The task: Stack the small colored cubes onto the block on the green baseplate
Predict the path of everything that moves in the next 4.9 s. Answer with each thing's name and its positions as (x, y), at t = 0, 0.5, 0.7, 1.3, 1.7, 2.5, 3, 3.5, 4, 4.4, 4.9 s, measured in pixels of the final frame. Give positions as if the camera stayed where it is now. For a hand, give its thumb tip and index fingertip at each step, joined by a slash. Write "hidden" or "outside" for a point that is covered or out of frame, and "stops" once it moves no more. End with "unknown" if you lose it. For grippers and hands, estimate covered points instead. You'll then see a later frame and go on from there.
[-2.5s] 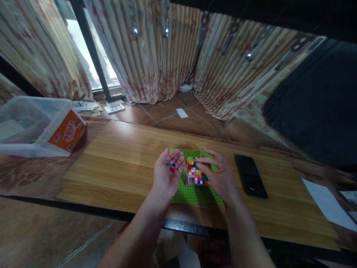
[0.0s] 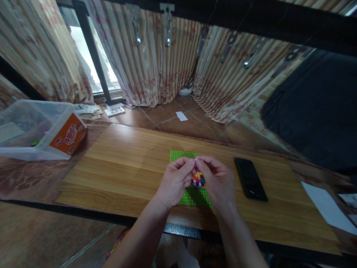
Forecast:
small pink cube: (196, 159) (204, 161) (201, 164) hidden hidden hidden hidden hidden hidden hidden hidden
small purple cube: hidden hidden hidden hidden hidden (194, 162) (204, 163) hidden hidden hidden hidden
small red cube: hidden hidden hidden hidden hidden hidden hidden hidden (174, 172) (180, 171) (197, 164)
left hand: (197, 160)/(195, 169) (192, 157)/(191, 164) (185, 153)/(184, 161) (186, 155)/(186, 162) (186, 156)/(187, 163) (196, 164)/(194, 168) (189, 159)/(190, 161) (179, 157)/(183, 158) (173, 151)/(182, 155) (169, 147)/(186, 150) (168, 149)/(183, 152)
right hand: (197, 161)/(194, 161) (206, 162)/(203, 162) (203, 165)/(201, 164) (197, 165)/(198, 165) (195, 165)/(200, 163) (197, 165)/(193, 161) (207, 163)/(204, 162) (200, 165)/(200, 165) (198, 166)/(201, 162) (195, 166)/(193, 167) (199, 165)/(196, 163)

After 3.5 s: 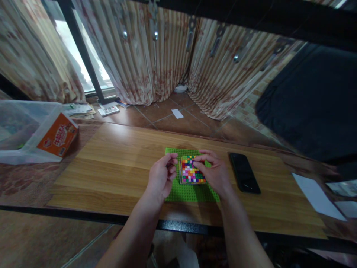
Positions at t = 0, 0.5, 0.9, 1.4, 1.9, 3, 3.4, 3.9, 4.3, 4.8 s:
small red cube: hidden (167, 170) (173, 169) (191, 161) (195, 163) hidden hidden hidden hidden hidden
small green cube: hidden (164, 165) (169, 162) (165, 163) hidden hidden hidden hidden (168, 163) (184, 160)
left hand: (173, 154)/(176, 156) (166, 149)/(176, 152) (161, 145)/(179, 147) (161, 147)/(176, 149) (172, 156)/(175, 157) (175, 159)/(176, 158) (175, 158)/(177, 157) (173, 155)/(177, 156) (163, 147)/(179, 150) (174, 147)/(185, 151)
right hand: (194, 162)/(194, 162) (192, 162)/(195, 159) (189, 163)/(187, 163) (192, 161)/(189, 160) (199, 163)/(193, 161) (198, 163)/(194, 160) (201, 157)/(201, 156) (195, 158)/(194, 156) (196, 158)/(191, 155) (189, 162)/(183, 162)

